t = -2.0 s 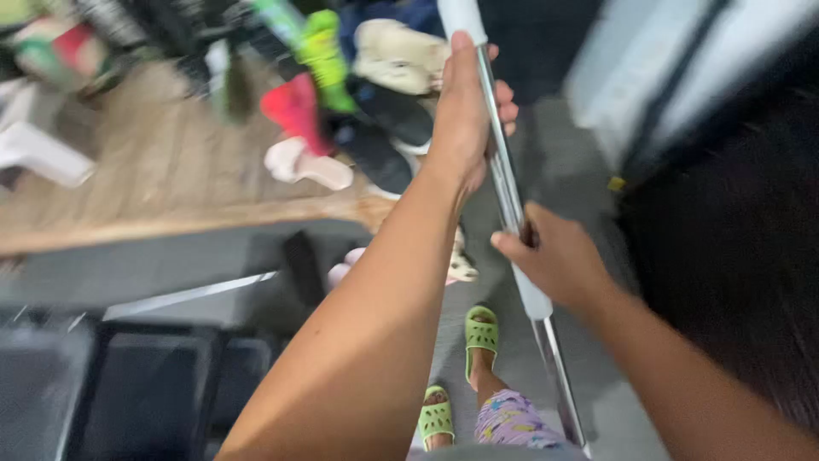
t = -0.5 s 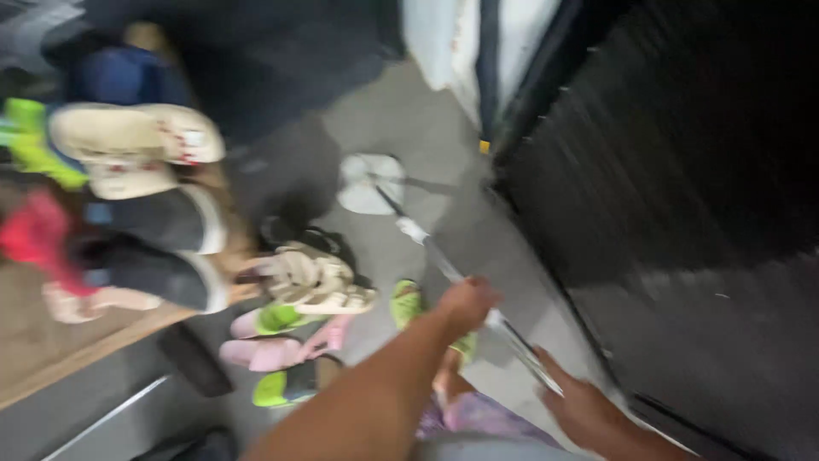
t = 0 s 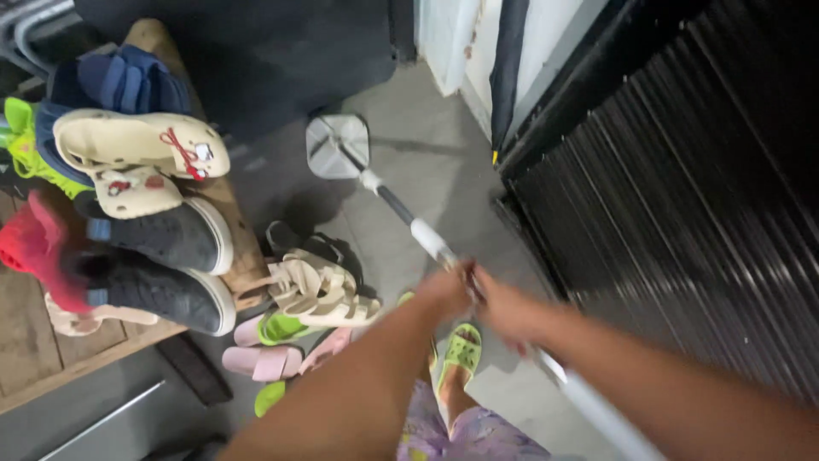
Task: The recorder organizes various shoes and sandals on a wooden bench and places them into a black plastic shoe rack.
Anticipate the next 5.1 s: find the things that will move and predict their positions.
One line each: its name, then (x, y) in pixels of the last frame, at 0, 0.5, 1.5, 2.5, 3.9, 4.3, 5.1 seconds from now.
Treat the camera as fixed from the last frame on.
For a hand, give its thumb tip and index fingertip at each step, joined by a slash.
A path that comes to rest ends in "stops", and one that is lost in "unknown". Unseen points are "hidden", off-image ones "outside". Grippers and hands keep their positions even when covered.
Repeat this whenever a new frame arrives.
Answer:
flat mop with metal handle: (438, 248) (396, 273) (449, 247) (526, 279) (475, 339) (355, 276) (459, 292)
left hand: (470, 306)/(472, 262) (429, 317)/(425, 288) (459, 280)/(461, 265) (541, 325)/(538, 309) (539, 431)/(537, 406) (386, 293)/(380, 277) (529, 354)/(512, 327)
right hand: (478, 311)/(472, 270) (434, 335)/(425, 283) (474, 290)/(471, 267) (584, 346)/(557, 327) unknown

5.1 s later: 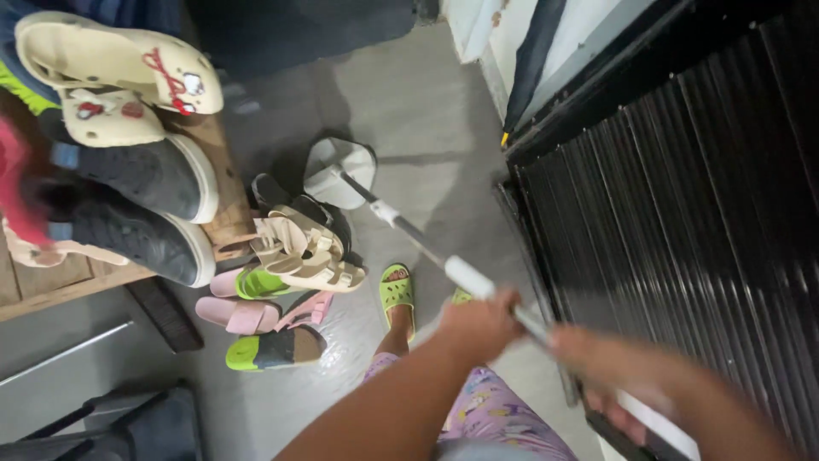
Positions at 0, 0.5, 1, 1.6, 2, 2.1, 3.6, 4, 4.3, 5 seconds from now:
flat mop with metal handle: (461, 271) (446, 203) (485, 177) (494, 195) (477, 162) (478, 144) (788, 303) (758, 312) (713, 285) (713, 285)
left hand: (527, 337)/(510, 311) (475, 225)/(460, 204) (503, 183)/(481, 162) (513, 193)/(495, 178) (505, 194)/(458, 149) (504, 194)/(459, 154) (769, 323)/(762, 254) (743, 314)/(726, 247) (665, 263)/(634, 201) (258, 315)/(244, 298)
right hand: (560, 332)/(552, 353) (517, 319)/(528, 312) (652, 153)/(654, 154) (636, 50)/(622, 50) outside outside outside outside (767, 240)/(796, 231) (261, 325)/(265, 326)

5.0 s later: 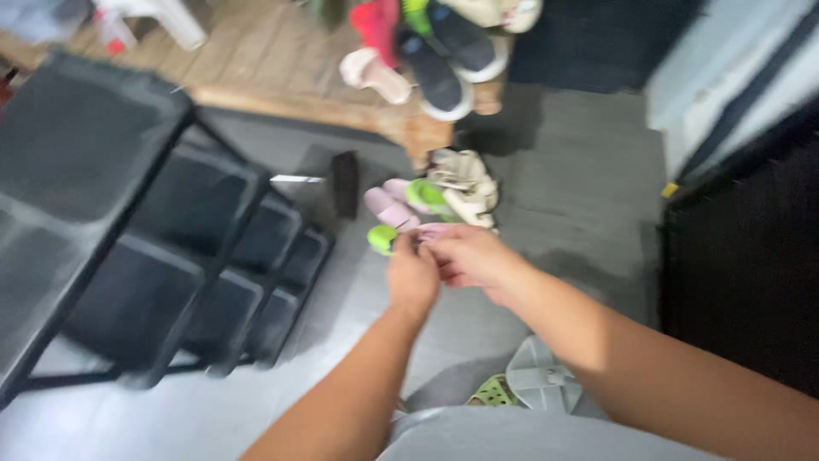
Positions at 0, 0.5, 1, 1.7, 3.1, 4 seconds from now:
black plastic shoe rack: (134, 237) (134, 237) (134, 237) (178, 112) (444, 75) (557, 79)
left hand: (427, 241)/(417, 227) (271, 261)/(263, 258) (168, 271)/(163, 272) (146, 250)/(129, 274) (338, 140)/(325, 170) (474, 133)/(429, 151)
right hand: (439, 243)/(436, 248) (292, 229)/(299, 235) (217, 230)/(223, 239) (215, 238)/(223, 250) (488, 203)/(476, 230) (618, 213)/(603, 251)

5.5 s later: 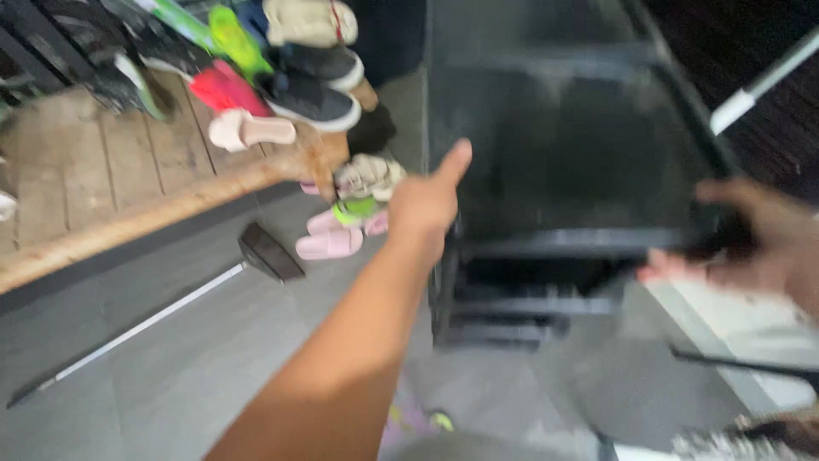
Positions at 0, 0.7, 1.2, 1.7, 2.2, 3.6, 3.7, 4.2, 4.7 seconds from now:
black plastic shoe rack: (563, 154) (549, 123) (513, 116) (465, 104) (413, 92) (395, 116) (406, 112) (411, 111) (402, 106)
left hand: (465, 153)/(430, 196) (441, 97)/(419, 148) (412, 85)/(398, 129) (371, 97)/(361, 129) (368, 101)/(324, 136) (258, 109)/(212, 117) (260, 131)/(215, 155) (277, 157)/(255, 166) (279, 165)/(237, 195)
right hand: (687, 198)/(669, 232) (657, 106)/(639, 144) (615, 101)/(609, 141) (540, 120)/(534, 155) (471, 94)/(460, 123) (475, 102)/(472, 130) (492, 98)/(485, 129) (499, 108)/(499, 119) (480, 108)/(480, 126)

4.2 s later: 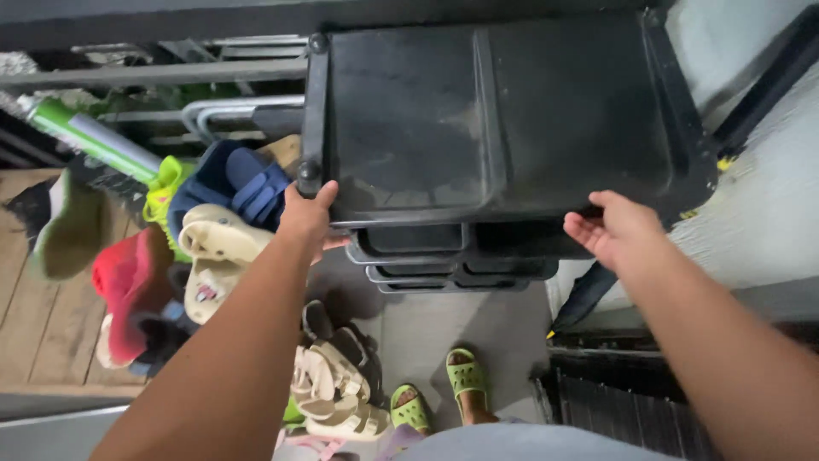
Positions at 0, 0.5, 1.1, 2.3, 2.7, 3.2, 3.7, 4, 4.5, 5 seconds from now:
pair of black sneakers with white soles: (164, 336) (164, 336) (164, 336) (164, 336) (164, 336) (164, 336) (113, 276) (102, 320) (106, 356) (315, 300)
cream clog with red bow charm: (230, 234) (230, 234) (230, 234) (242, 195) (253, 186) (232, 187) (243, 189) (251, 193) (178, 214) (178, 214)
cream clog with cartoon charms: (211, 288) (211, 288) (211, 288) (211, 288) (193, 222) (188, 220) (197, 215) (213, 223) (196, 243) (196, 243)
left hand: (335, 185)/(311, 182) (335, 192)/(285, 203) (346, 311)/(348, 312) (245, 271)/(232, 275) (227, 285)/(185, 258) (214, 273)/(206, 231) (225, 268)/(205, 260) (220, 304)/(205, 308) (226, 321)/(215, 328) (350, 272)/(329, 269)
right hand: (598, 196)/(593, 206) (576, 193)/(568, 209) (357, 248)/(366, 257) (253, 236)/(267, 200) (268, 253)/(279, 209) (254, 261)/(260, 211) (245, 246)/(250, 195) (256, 254)/(252, 204) (273, 276)/(281, 262) (427, 325)/(438, 326)

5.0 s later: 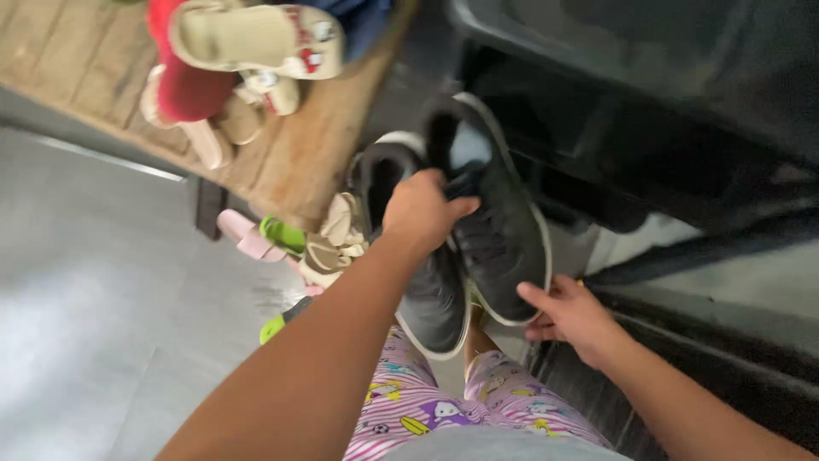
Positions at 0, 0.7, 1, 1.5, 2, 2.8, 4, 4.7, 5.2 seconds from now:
pair of black sneakers with white soles: (461, 230) (556, 150) (540, 156) (532, 91) (492, 205) stops
cream clog with red bow charm: (258, 38) (258, 38) (258, 38) (258, 38) (258, 38) (147, 85) (185, 108) stops
red high-top shoe: (189, 77) (189, 77) (189, 77) (189, 77) (189, 77) (189, 77) (138, 45) (138, 65) outside
neon green high-top shoe: (265, 12) (265, 12) (265, 12) (265, 12) (265, 12) (265, 12) outside outside hidden
left hand: (473, 204)/(440, 190) (574, 108)/(557, 83) (480, 205)/(460, 208) (481, 108)/(476, 111) (426, 217)/(412, 216) (131, 198)/(156, 198) (124, 63)/(81, 62) (126, 72)/(97, 69) outside
right hand: (522, 287)/(524, 288) (585, 178)/(573, 186) (580, 183)/(567, 192) (565, 111)/(572, 120) (468, 181)/(468, 194) (134, 109)/(147, 124) outside outside unknown

